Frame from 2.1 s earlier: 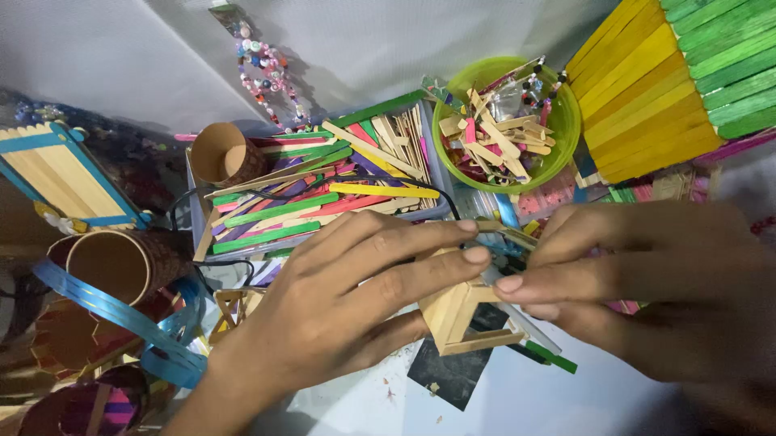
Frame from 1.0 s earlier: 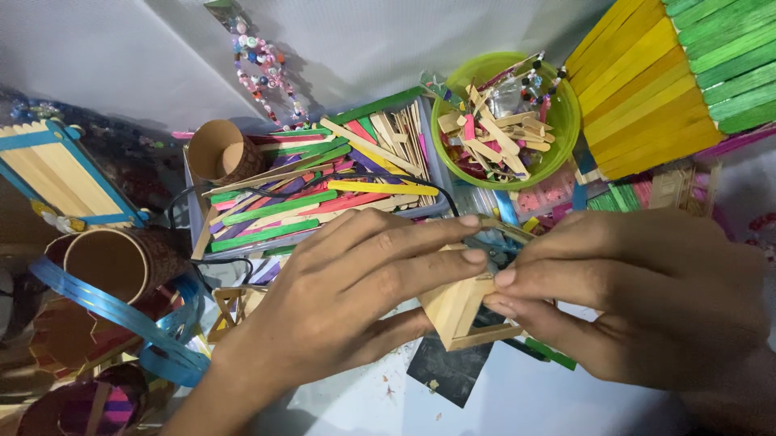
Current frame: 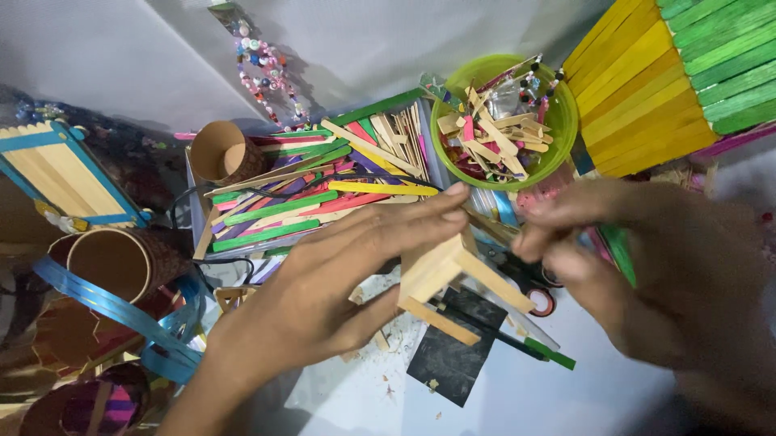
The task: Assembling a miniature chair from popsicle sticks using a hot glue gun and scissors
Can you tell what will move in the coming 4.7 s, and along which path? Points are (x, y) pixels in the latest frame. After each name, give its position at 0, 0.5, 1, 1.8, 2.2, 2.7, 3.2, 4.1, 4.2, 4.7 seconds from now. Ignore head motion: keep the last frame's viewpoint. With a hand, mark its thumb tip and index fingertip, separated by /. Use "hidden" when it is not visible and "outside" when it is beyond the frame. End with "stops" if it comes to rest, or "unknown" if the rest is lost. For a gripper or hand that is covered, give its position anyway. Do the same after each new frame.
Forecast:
miniature popsicle-stick chair: (446, 272) (441, 285) (438, 285) (436, 281) (433, 294) (423, 298) stops
left hand: (420, 283)/(455, 222) (411, 276)/(450, 241) (392, 256)/(443, 236) (382, 250)/(440, 235) (412, 287)/(453, 258) (424, 300)/(462, 274) (439, 320)/(464, 283) (449, 324)/(463, 281) (447, 326)/(467, 284) (450, 321)/(468, 276)
right hand: (557, 246)/(545, 207) (498, 296)/(506, 272) (476, 286)/(489, 303) (502, 303)/(493, 294) (481, 303)/(476, 291) (472, 306)/(461, 292) (473, 309)/(464, 307) (480, 320)/(465, 307) stops

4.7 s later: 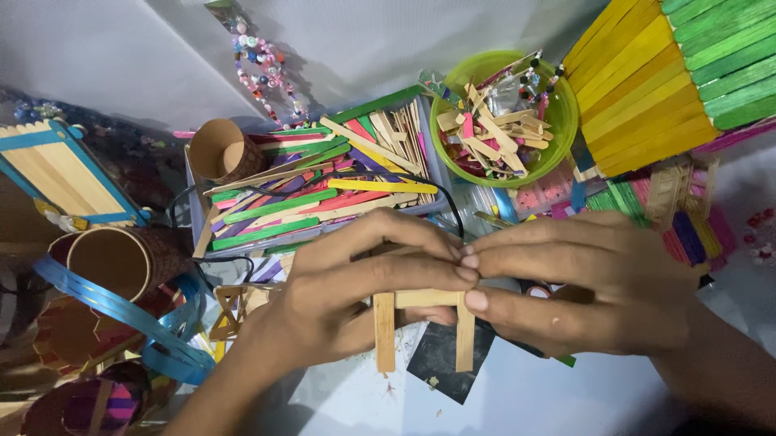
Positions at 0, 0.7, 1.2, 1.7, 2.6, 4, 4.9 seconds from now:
left hand: (449, 318)/(468, 273) (447, 318)/(471, 281) (450, 318)/(473, 281) (451, 318)/(473, 279) (445, 314)/(464, 265) (446, 327)/(459, 295) (435, 311)/(452, 271)
right hand: (477, 319)/(465, 299) (476, 312)/(464, 298) (475, 314)/(461, 302) (492, 309)/(486, 297) (492, 313)/(480, 283) (483, 311)/(471, 288) (575, 213)/(582, 241)

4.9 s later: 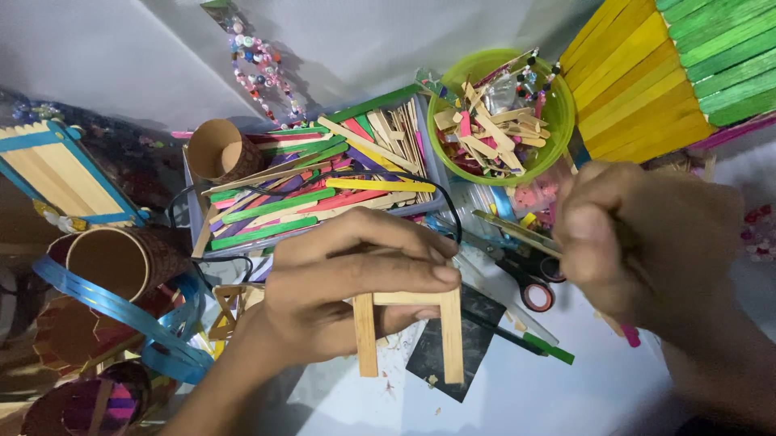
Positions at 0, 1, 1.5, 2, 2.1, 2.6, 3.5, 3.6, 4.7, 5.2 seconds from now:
miniature popsicle-stick chair: (407, 300) (422, 310) (425, 310) (419, 315) (424, 316) (426, 317) (428, 316) (429, 314) (296, 319) (365, 293)
black hot glue gun: hidden hidden hidden hidden hidden (389, 228) (389, 228) (389, 228) (409, 234) (626, 325)
left hand: (430, 310)/(446, 270) (443, 320)/(451, 282) (447, 319)/(454, 282) (442, 324)/(450, 289) (442, 324)/(458, 293) (439, 344)/(461, 293) (455, 337)/(459, 289) (451, 326)/(459, 286) (311, 334)/(307, 272) (371, 306)/(388, 257)
right hand: (569, 211)/(577, 239) (484, 321)/(454, 311) (483, 320)/(473, 317) (558, 318)/(476, 319) (490, 317)/(482, 306) (487, 317)/(475, 301) (490, 322)/(474, 305) (497, 315)/(477, 302) (431, 262)/(409, 217) (547, 268)/(532, 273)

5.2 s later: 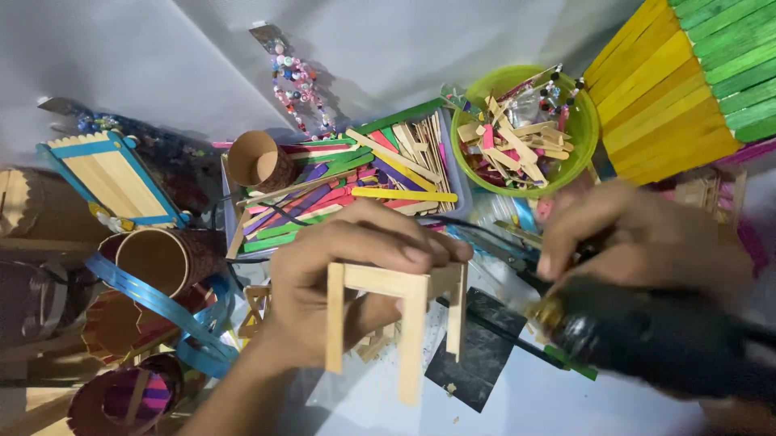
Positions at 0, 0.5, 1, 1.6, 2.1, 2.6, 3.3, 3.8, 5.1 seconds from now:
miniature popsicle-stick chair: (395, 293) (411, 308) (418, 311) (414, 309) (413, 310) (414, 309) (410, 301) (208, 285) (291, 335)
black hot glue gun: (649, 337) (615, 339) (610, 340) (619, 333) (615, 339) (614, 331) (605, 325) (529, 237) (418, 235)
left hand: (400, 305)/(416, 261) (423, 319)/(444, 277) (434, 324)/(455, 285) (430, 322)/(451, 283) (430, 327)/(450, 287) (430, 327)/(451, 283) (429, 317)/(445, 277) (192, 258)/(170, 239) (276, 344)/(285, 308)
right hand: (568, 279)/(553, 283) (535, 301)/(556, 314) (522, 288)/(548, 300) (533, 270)/(554, 294) (530, 276)/(548, 303) (523, 275)/(558, 299) (530, 278)/(561, 298) (499, 272)/(513, 216) (398, 326)/(396, 317)

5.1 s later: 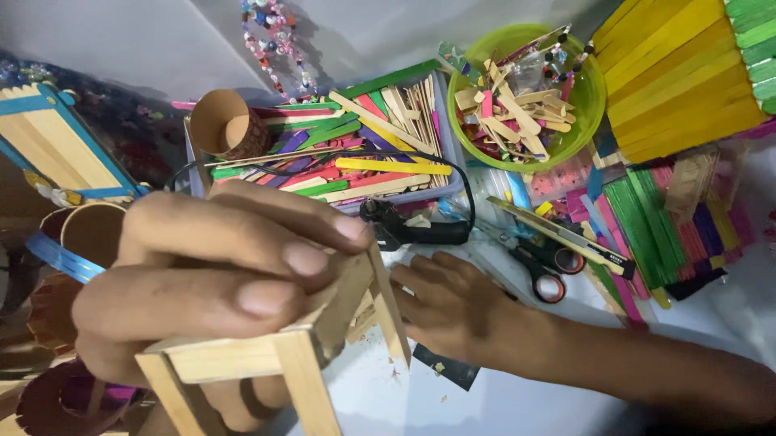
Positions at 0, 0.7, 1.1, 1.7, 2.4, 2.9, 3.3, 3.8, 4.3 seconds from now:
miniature popsicle-stick chair: (279, 339) (364, 298) (437, 306) (454, 310) (458, 308) (458, 305) (458, 305) (459, 302) (453, 293)
short plain popsicle-stick piece: hidden (477, 304) (534, 329) (515, 359) (517, 356) (511, 349) (513, 350) (513, 347) (505, 336)
left hand: (259, 352)/(270, 303) (381, 301)/(397, 273) (457, 326)/(472, 283) (475, 328)/(490, 307) (479, 324)/(500, 305) (474, 324)/(502, 296) (477, 322)/(502, 295) (469, 321)/(496, 293) (469, 297)/(481, 255)
right hand: (388, 306)/(387, 298) (473, 311)/(459, 294) (542, 316)/(554, 283) (511, 345)/(524, 306) (514, 335)/(525, 307) (511, 330)/(521, 300) (512, 330)/(521, 305) (510, 321)/(522, 300) (522, 290)/(537, 279)

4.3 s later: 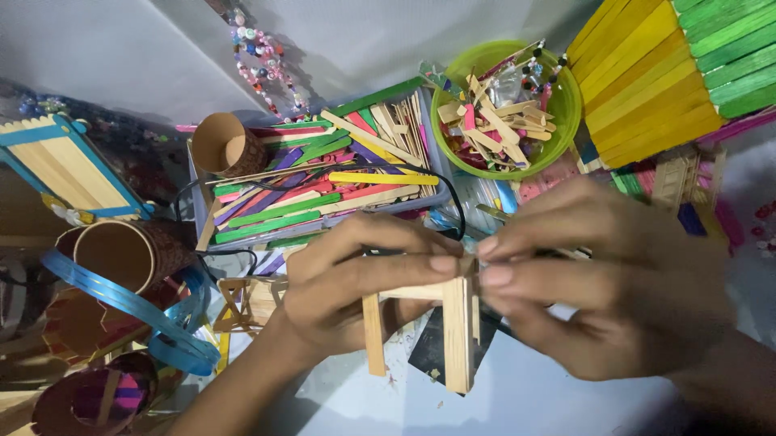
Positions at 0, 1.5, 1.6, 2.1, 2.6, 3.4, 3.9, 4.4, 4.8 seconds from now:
miniature popsicle-stick chair: (421, 297) (426, 308) (426, 308) (428, 311) (430, 313) (432, 313) (433, 309) stops
short plain popsicle-stick piece: (468, 335) (476, 343) (477, 343) stops
left hand: (436, 300)/(445, 261) (450, 309)/(453, 283) (451, 312)/(455, 284) (457, 313)/(459, 285) (452, 319)/(461, 289) (457, 316)/(461, 288) (451, 315)/(459, 284) (458, 306)/(458, 284) (444, 303)/(462, 285)
right hand: (489, 293)/(498, 281) (475, 317)/(477, 291) (478, 320)/(479, 293) (479, 321)/(484, 296) (477, 322)/(483, 296) (484, 320)/(481, 297) (482, 314)/(484, 291) (483, 301)/(487, 283) (491, 299)/(488, 280)

